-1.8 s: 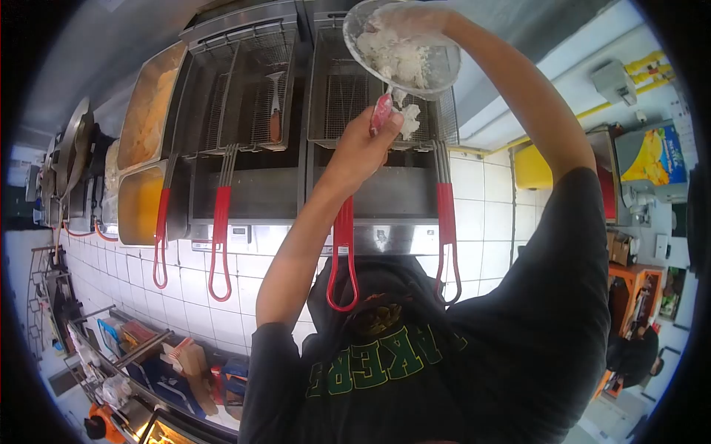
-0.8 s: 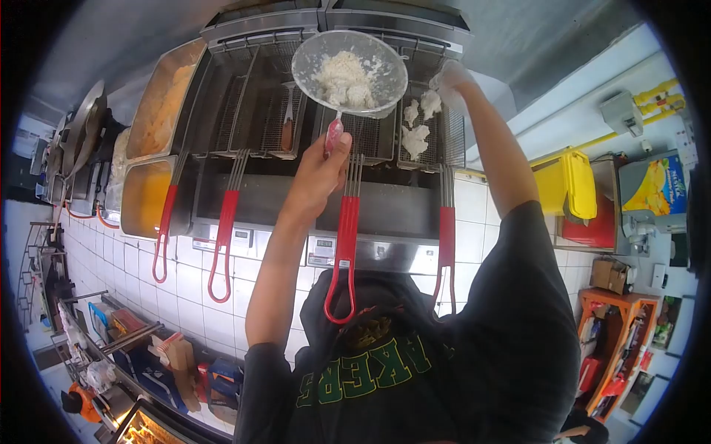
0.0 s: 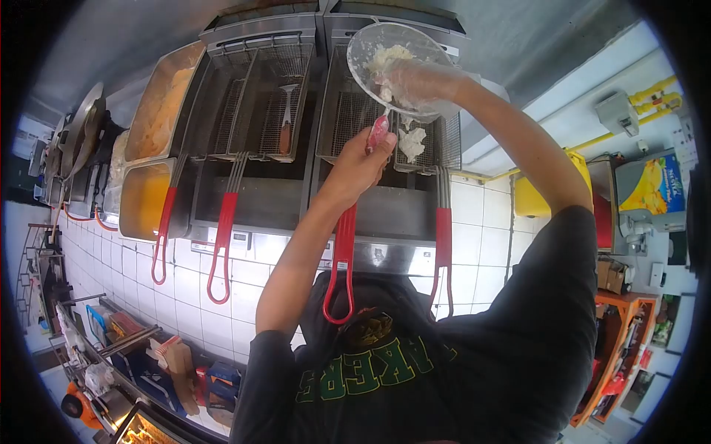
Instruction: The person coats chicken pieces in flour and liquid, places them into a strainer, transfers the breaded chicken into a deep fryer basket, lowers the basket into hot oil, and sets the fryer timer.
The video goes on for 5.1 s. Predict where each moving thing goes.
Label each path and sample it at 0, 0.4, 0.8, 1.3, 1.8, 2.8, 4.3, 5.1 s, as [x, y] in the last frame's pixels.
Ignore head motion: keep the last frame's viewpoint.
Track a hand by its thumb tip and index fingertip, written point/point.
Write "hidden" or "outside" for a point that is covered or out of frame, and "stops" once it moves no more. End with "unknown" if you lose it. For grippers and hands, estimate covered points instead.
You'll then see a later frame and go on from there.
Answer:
mesh strainer with pink handle: [400, 71] [382, 74] [347, 67] [356, 69] [392, 73] [398, 68] [532, 214] [525, 200]
wire fryer basket with red handle: [429, 131] [429, 131] [429, 131] [429, 131] [429, 131] [429, 131] [429, 154] [402, 167]
breaded chicken piece: [398, 87] [433, 36] [441, 80] [418, 107] [418, 107] [418, 107] [418, 107] hidden
breaded chicken piece: [383, 87] [383, 87] [383, 87] [383, 87] [391, 85] [415, 138] [415, 138] hidden
left hand: [394, 135]/[388, 149] [379, 130]/[379, 143] [346, 128]/[351, 138] [355, 129]/[360, 138] [390, 139]/[384, 155] [401, 121]/[406, 134] [438, 246]/[427, 245] [406, 251]/[398, 251]
right hand: [399, 88]/[381, 78] [432, 39]/[422, 34] [432, 82]/[432, 80] [437, 93]/[432, 89] [395, 88]/[391, 71] [440, 99]/[434, 95] [515, 241]/[522, 233] [506, 233]/[523, 229]

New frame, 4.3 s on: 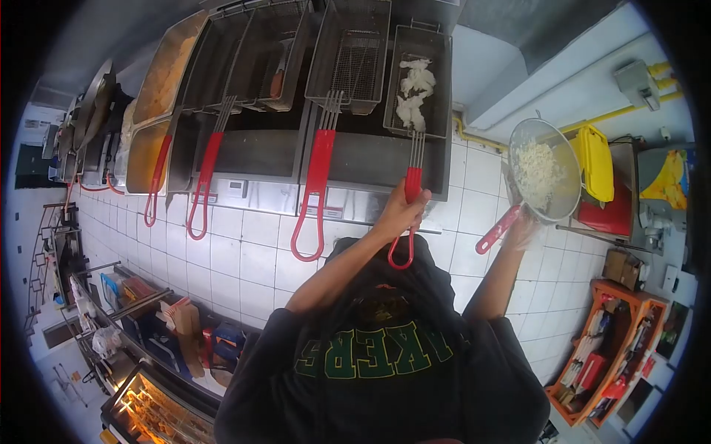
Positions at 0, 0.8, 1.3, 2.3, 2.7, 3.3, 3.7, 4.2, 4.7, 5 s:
mesh strainer with pink handle: [543, 172] [537, 159] [526, 186] [485, 262] [483, 259] [480, 256] [476, 259] hidden hidden hidden
wire fryer basket with red handle: [418, 89] [392, 106] [360, 120] stops
left hand: [430, 192]/[420, 192] [397, 198]/[392, 200] [321, 224]/[310, 200] [312, 225]/[312, 199] [316, 231]/[312, 199] [316, 231]/[312, 199] [313, 233]/[310, 202] [314, 232]/[312, 202] stops

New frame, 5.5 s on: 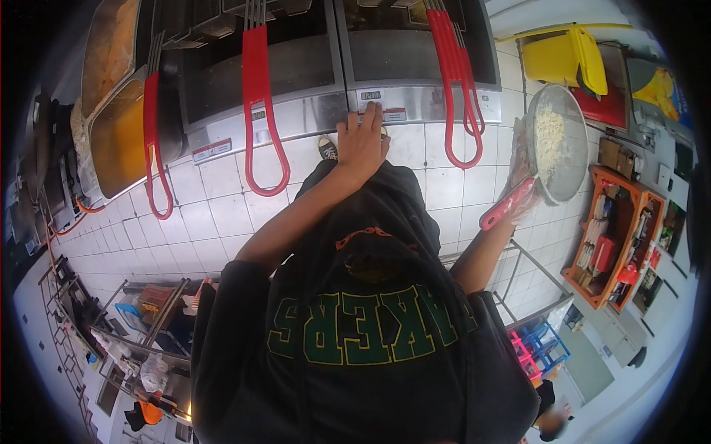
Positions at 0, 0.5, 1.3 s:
left hand: [385, 140]/[377, 106] [390, 138]/[379, 107] [390, 150]/[391, 111]

